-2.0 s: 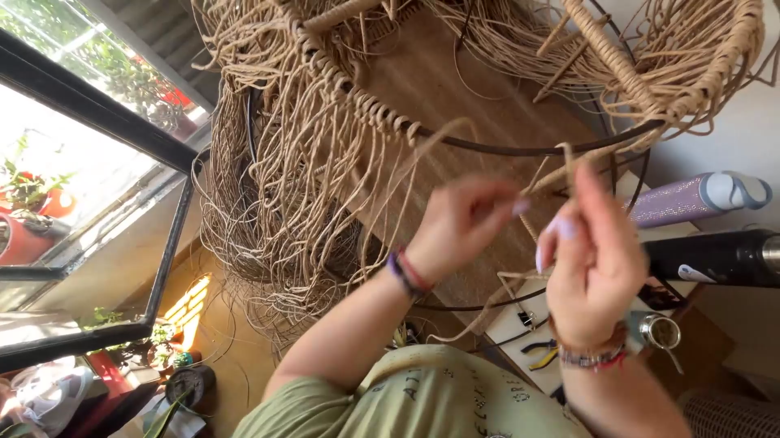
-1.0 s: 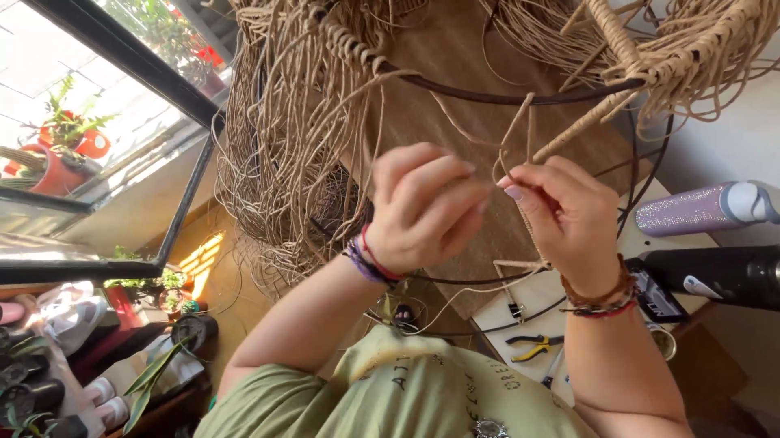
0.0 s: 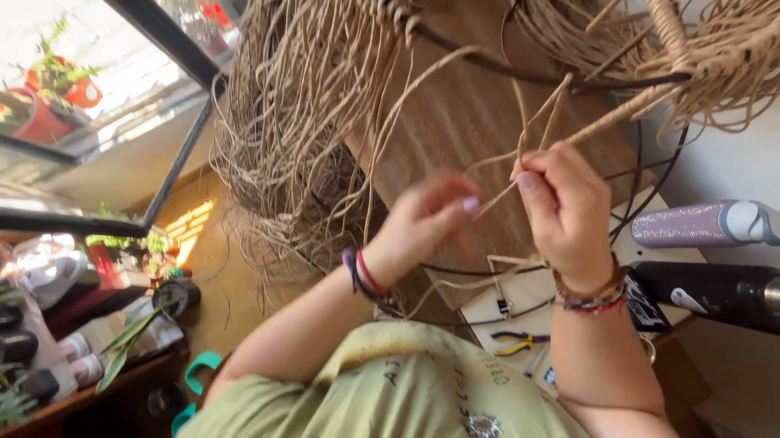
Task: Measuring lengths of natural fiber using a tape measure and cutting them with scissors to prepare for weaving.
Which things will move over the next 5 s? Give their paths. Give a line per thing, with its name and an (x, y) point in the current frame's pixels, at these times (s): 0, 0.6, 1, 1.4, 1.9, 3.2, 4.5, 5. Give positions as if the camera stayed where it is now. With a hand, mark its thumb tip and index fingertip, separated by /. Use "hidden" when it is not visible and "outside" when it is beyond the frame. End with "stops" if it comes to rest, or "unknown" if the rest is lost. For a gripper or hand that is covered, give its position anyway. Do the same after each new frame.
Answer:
cut tan fiber strand: (517, 164) (505, 166) (511, 177) (513, 194) (512, 211) (474, 222) (494, 191) (491, 190)
left hand: (468, 205)/(474, 195) (468, 196)/(470, 163) (431, 229)/(426, 231) (440, 250)/(436, 249) (431, 252)/(419, 253) (389, 256)/(379, 263) (424, 200)/(430, 198) (475, 214)/(499, 188)
right hand: (521, 170)/(516, 175) (515, 177)/(501, 185) (523, 193)/(510, 198) (536, 210)/(518, 212) (529, 215)/(511, 224) (491, 229)/(487, 220) (506, 193)/(503, 187) (495, 201)/(491, 198)

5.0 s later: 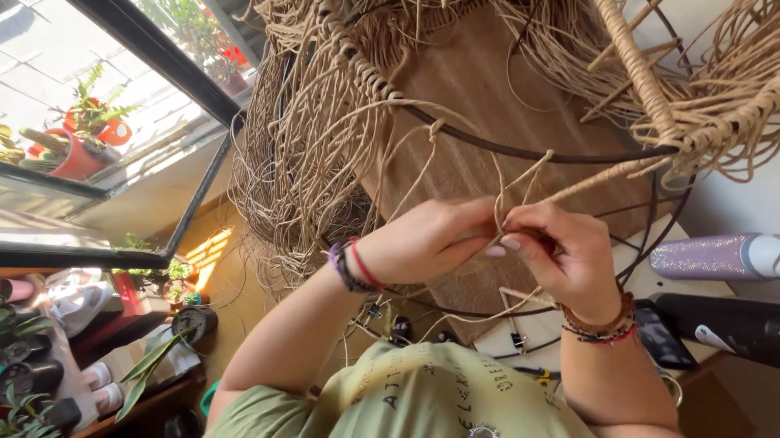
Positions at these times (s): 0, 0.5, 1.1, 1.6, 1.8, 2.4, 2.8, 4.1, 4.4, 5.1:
cut tan fiber strand: (501, 221) (499, 225) (503, 229) (498, 231) (496, 233) (499, 222) (493, 163) (509, 195) (489, 183) (461, 145)
left hand: (486, 244)/(509, 219) (420, 242)/(424, 248) (435, 258)/(441, 253) (481, 264)/(480, 255) (411, 262)/(406, 263) (475, 224)/(480, 242) (420, 147)/(441, 165) (497, 193)/(519, 142) (468, 195)/(476, 230) (380, 237)/(424, 213)
right hand: (505, 233)/(501, 229) (510, 228)/(507, 223) (507, 232)/(509, 225) (497, 243)/(500, 235) (501, 239)/(503, 232) (517, 227)/(536, 201) (550, 209)/(537, 204) (489, 232)/(483, 253) (454, 255)/(463, 285) (486, 146)/(468, 170)

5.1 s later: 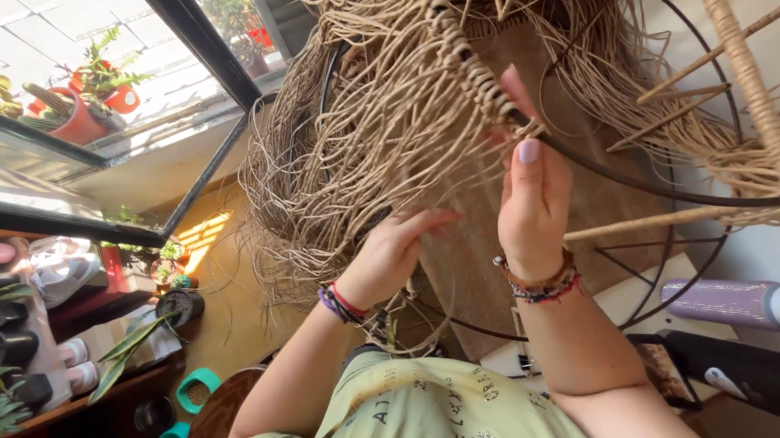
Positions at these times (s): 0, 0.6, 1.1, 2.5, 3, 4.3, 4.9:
round wire frame with knotted fiber fringe: (542, 91) (625, 128) (731, 134) (706, 171) (709, 167) (627, 176) (384, 164)
left hand: (410, 236)/(457, 213) (366, 242)/(362, 232) (656, 231)/(697, 194) (566, 204)/(628, 168) (504, 283)/(491, 276) (515, 253)/(535, 179) (677, 410)/(709, 431)
right hand: (530, 149)/(509, 172) (635, 231)/(624, 203) (678, 273)/(683, 279) (730, 280)/outside (495, 265)/(523, 223) (503, 249)/(522, 221) (621, 415)/(692, 414)

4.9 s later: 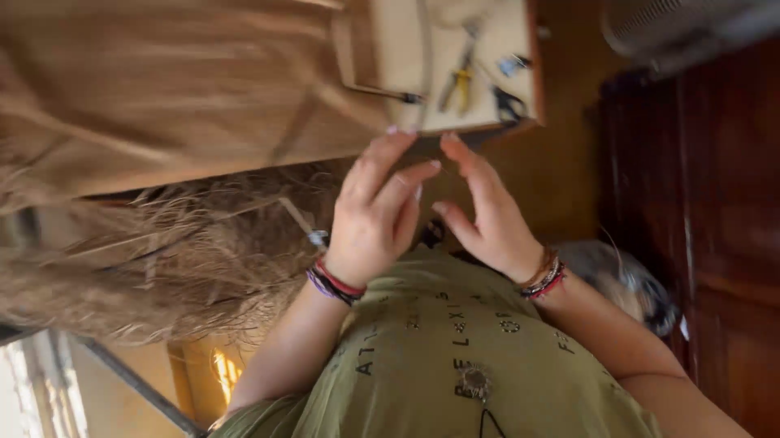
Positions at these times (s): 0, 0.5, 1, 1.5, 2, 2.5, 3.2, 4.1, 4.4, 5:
yellow tape measure: (343, 225) (343, 225) (343, 225) (343, 225) (343, 225) (343, 225) (401, 245) (471, 294) (473, 286) (493, 281)
left hand: (412, 179)/(440, 162) (512, 126)/(543, 112) (450, 127)/(477, 132) (456, 221)/(478, 224) (358, 246)/(342, 234) (365, 243)/(350, 231) (437, 310)/(439, 307) (463, 301)/(471, 294) (442, 300)/(448, 291) (477, 284)/(483, 284)
right hand: (437, 203)/(449, 140) (586, 194)/(609, 154) (525, 206)/(534, 178) (469, 234)/(472, 207) (431, 275)/(429, 251) (408, 301)/(402, 279) (435, 290)/(428, 295) (476, 310)/(468, 286) (511, 298)/(504, 288) (546, 296)/(547, 287)

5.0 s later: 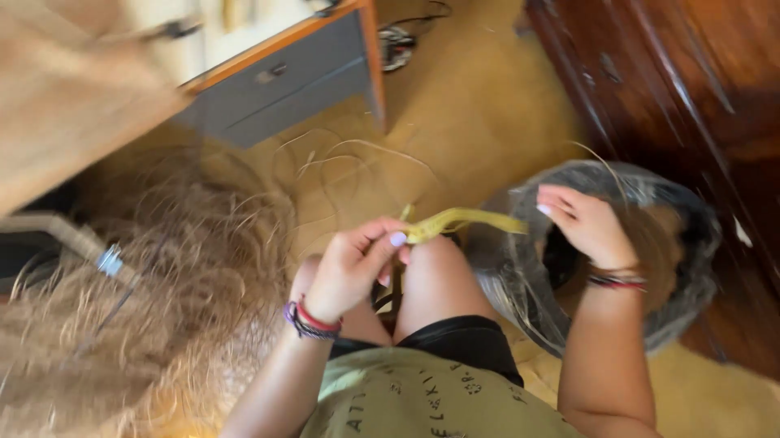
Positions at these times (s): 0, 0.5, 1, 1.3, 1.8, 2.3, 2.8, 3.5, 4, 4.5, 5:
yellow tape measure: (448, 220) (468, 205) (479, 194) (461, 195) (366, 253) (330, 253) (387, 152) (415, 92) (397, 242) (352, 295) (345, 288)
long tan fiber cord: (606, 168) (606, 168) (549, 143) (427, 143) (291, 236) (250, 224) (334, 120) (359, 47) (404, 220) (314, 332) (303, 325)
left hand: (399, 237)/(412, 234) (492, 200)/(503, 191) (502, 183)/(510, 171) (494, 196)/(508, 194) (395, 276)/(391, 293) (287, 273)/(285, 259) (276, 137)/(289, 100) (292, 58)/(308, 5) (235, 293)/(231, 259) (197, 418)/(192, 381) (194, 358)/(211, 332)
right hand: (542, 210)/(539, 196) (553, 178)/(573, 158) (550, 191)/(552, 170) (499, 244)/(494, 239) (330, 251)/(294, 206) (313, 250)/(309, 256) (420, 131)/(425, 160) (471, 77)/(464, 97) (498, 251)/(487, 262) (418, 327)/(408, 334) (392, 337)/(379, 339)

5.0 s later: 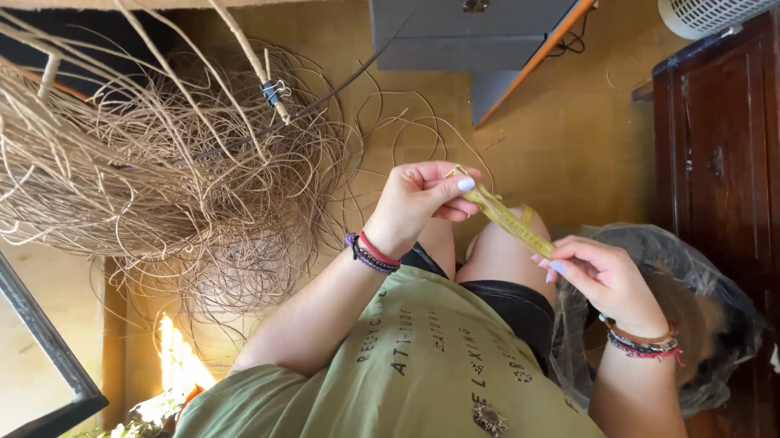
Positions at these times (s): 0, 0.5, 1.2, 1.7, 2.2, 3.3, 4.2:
yellow tape measure: (509, 221) (502, 207) (533, 258) (511, 250) (531, 259) (557, 285) (528, 275)
long tan fiber cord: (512, 218) (503, 203) (536, 254) (493, 248) (530, 252) (559, 277) (531, 268)
left hand: (466, 182)/(475, 176) (409, 139)/(412, 136) (517, 245)/(525, 239) (456, 218)/(483, 194) (482, 229)/(484, 224) (526, 263)/(527, 257) (466, 235)/(463, 234)
right hand: (555, 269)/(545, 264) (607, 275)/(590, 271) (562, 267)/(548, 269) (584, 296)/(568, 292) (599, 290)/(580, 283) (613, 308)/(596, 301) (605, 316)/(587, 315)

